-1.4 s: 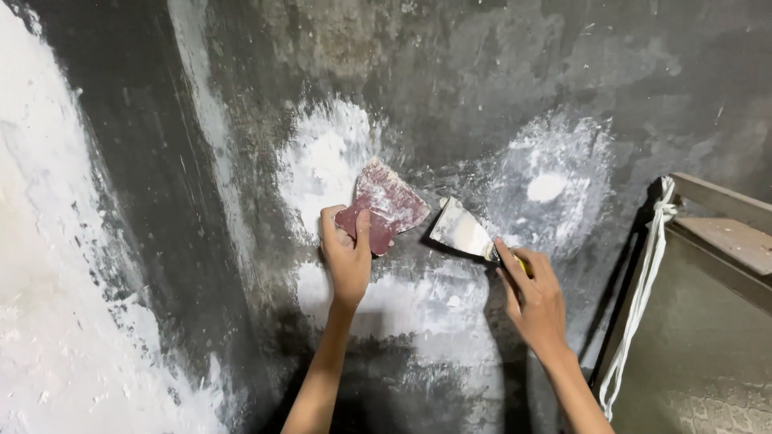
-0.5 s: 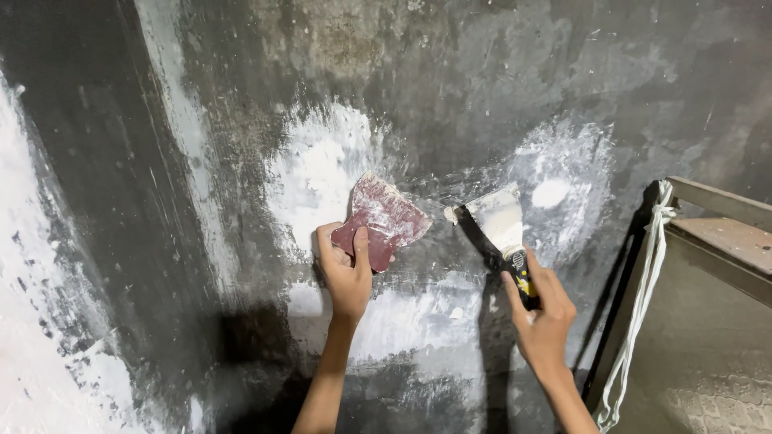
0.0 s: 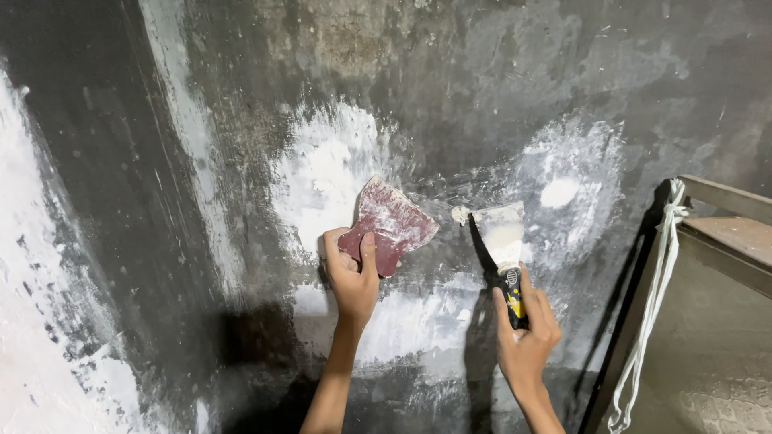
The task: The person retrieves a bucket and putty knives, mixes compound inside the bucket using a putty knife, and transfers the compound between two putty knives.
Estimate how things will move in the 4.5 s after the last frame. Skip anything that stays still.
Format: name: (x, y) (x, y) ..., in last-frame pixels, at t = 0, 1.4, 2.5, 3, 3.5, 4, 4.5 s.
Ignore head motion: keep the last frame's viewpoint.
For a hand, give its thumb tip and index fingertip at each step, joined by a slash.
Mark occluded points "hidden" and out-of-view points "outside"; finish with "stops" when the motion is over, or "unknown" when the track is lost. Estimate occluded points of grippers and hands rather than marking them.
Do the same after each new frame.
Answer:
metal putty knife with black and yellow handle: (507, 263) (497, 269) (490, 261) (490, 254) (491, 255) (502, 260) (502, 261)
left hand: (369, 238)/(357, 233) (376, 239)/(363, 236) (386, 244)/(369, 249) (381, 243)/(366, 241) (382, 241)/(367, 238) (384, 234)/(369, 233) (388, 233)/(373, 230)
right hand: (500, 292)/(523, 265) (489, 301)/(514, 274) (484, 292)/(507, 265) (483, 288)/(505, 260) (486, 287)/(506, 259) (494, 289)/(518, 262) (494, 291)/(518, 265)

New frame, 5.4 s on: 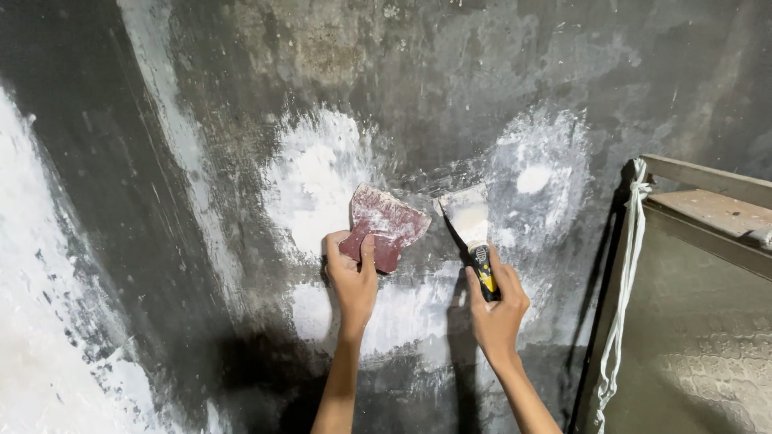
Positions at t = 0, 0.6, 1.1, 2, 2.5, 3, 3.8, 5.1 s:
maroon plastic scraper: (382, 227) (388, 253) (424, 398) outside outside outside (425, 431) (381, 328)
metal putty knife with black and yellow handle: (475, 242) (489, 281) (489, 416) outside outside outside outside (480, 346)
left hand: (370, 237)/(355, 237) (373, 262)/(363, 259) (403, 400)/(395, 393) outside/(400, 432) outside outside outside/(405, 433) (374, 343)/(358, 339)
right hand: (472, 272)/(490, 244) (488, 310)/(505, 290) outside outside outside outside outside (488, 369)/(474, 363)

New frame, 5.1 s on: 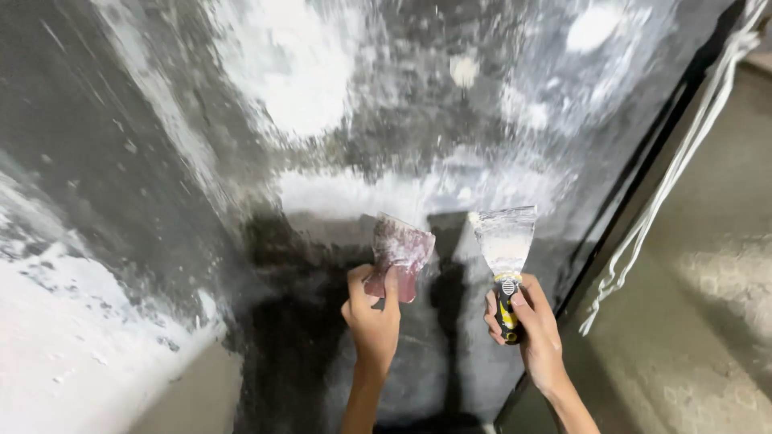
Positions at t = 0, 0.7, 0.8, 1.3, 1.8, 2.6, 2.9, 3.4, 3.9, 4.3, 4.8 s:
maroon plastic scraper: (399, 256) (355, 127) (352, 130) (348, 129) (352, 131) (364, 128) (363, 123) (362, 121) (362, 122) (365, 121) (377, 193)
metal putty knife with black and yellow handle: (507, 270) (460, 151) (461, 148) (458, 154) (467, 137) (476, 132) (477, 135) (469, 136) (474, 152) (471, 151) (487, 203)
left hand: (393, 272)/(376, 268) (349, 145)/(328, 142) (347, 147)/(327, 145) (345, 149)/(325, 149) (349, 150)/(329, 149) (357, 145)/(342, 143) (353, 141)/(338, 138) (353, 138)/(337, 138) (352, 136)/(339, 134) (356, 136)/(343, 133) (360, 205)/(359, 199)
right hand: (516, 294)/(499, 287) (472, 183)/(477, 141) (469, 181)/(474, 137) (469, 189)/(473, 148) (474, 169)/(481, 132) (478, 163)/(490, 128) (477, 167)/(492, 133) (469, 168)/(481, 133) (474, 180)/(487, 147) (471, 180)/(485, 146) (490, 228)/(511, 196)

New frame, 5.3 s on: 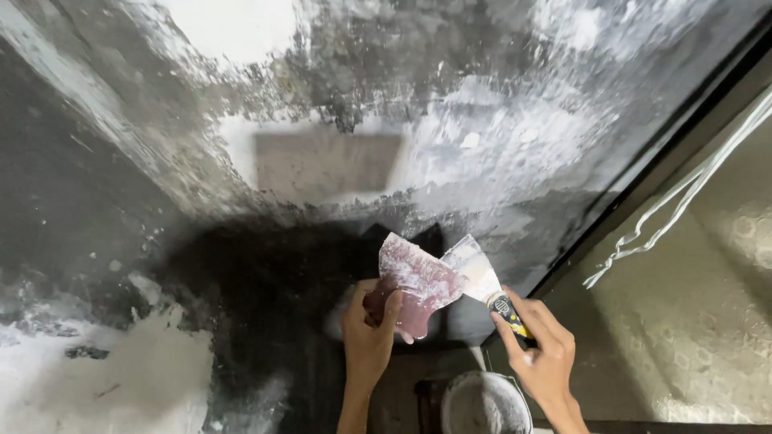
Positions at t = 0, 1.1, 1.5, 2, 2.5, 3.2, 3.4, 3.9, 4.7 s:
maroon plastic scraper: (413, 287) (441, 294) (438, 282) (384, 193) (350, 126) (347, 130) (351, 137) stops
metal putty knife with black and yellow handle: (492, 294) (488, 316) (478, 300) (503, 183) (459, 136) (478, 137) (498, 136) (490, 138) (479, 140)
left hand: (399, 294)/(394, 286) (436, 313)/(427, 302) (432, 306)/(427, 293) (380, 216)/(365, 206) (346, 142)/(332, 137) (342, 150)/(329, 146) (346, 154)/(333, 151) stops
right hand: (497, 314)/(506, 289) (485, 333)/(480, 332) (478, 314)/(469, 313) (500, 216)/(517, 185) (464, 166)/(477, 141) (484, 170)/(496, 144) (491, 165)/(510, 148) (483, 168)/(501, 149) (472, 170)/(489, 154)

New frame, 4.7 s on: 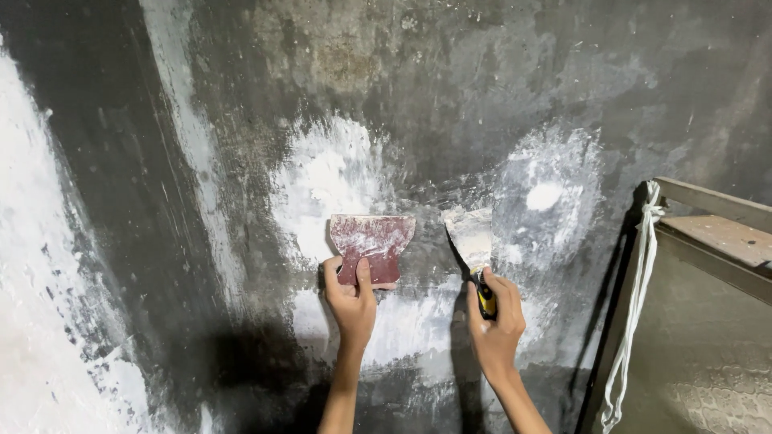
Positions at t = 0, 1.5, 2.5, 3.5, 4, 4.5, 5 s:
maroon plastic scraper: (370, 248) (373, 247) (428, 368) outside outside (424, 427) (421, 353)
metal putty knife with black and yellow handle: (478, 263) (481, 259) (504, 385) outside outside outside (520, 362)
left hand: (367, 263)/(358, 259) (368, 261)/(360, 257) (413, 372)/(407, 359) outside outside outside (416, 369)/(408, 360)
right hand: (472, 287)/(485, 275) (472, 282)/(486, 272) (495, 408)/(507, 410) outside outside outside (530, 388)/(511, 379)

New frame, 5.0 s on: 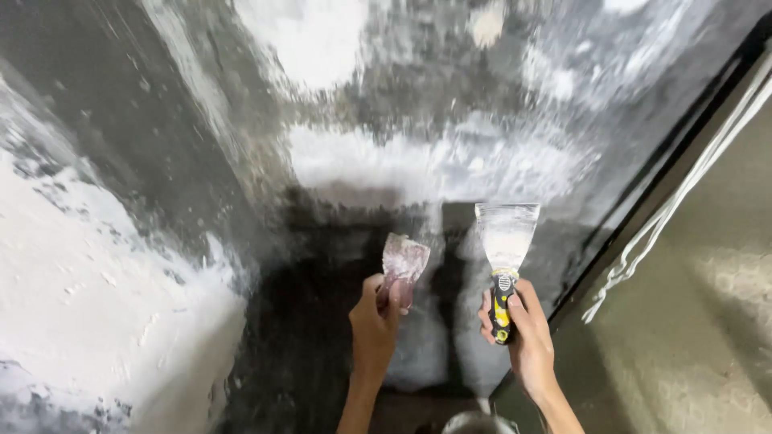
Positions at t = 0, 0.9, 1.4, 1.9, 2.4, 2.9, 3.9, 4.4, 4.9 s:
maroon plastic scraper: (402, 269) (362, 117) (358, 113) (355, 115) (363, 120) (374, 128) (380, 132) stops
metal putty knife with black and yellow handle: (504, 269) (472, 116) (492, 104) (482, 103) (476, 110) (474, 123) (472, 114) (463, 110) (471, 110)
left hand: (397, 285)/(389, 278) (354, 129)/(346, 130) (350, 128)/(340, 129) (348, 129)/(339, 130) (360, 136)/(353, 138) (375, 141)/(368, 148) (380, 145)/(371, 148) stops
right hand: (514, 295)/(495, 286) (475, 144)/(490, 119) (485, 134)/(508, 115) (476, 133)/(499, 112) (474, 140)/(494, 117) (466, 152)/(484, 136) (460, 142)/(484, 127) (455, 139)/(478, 120) (463, 140)/(486, 121)

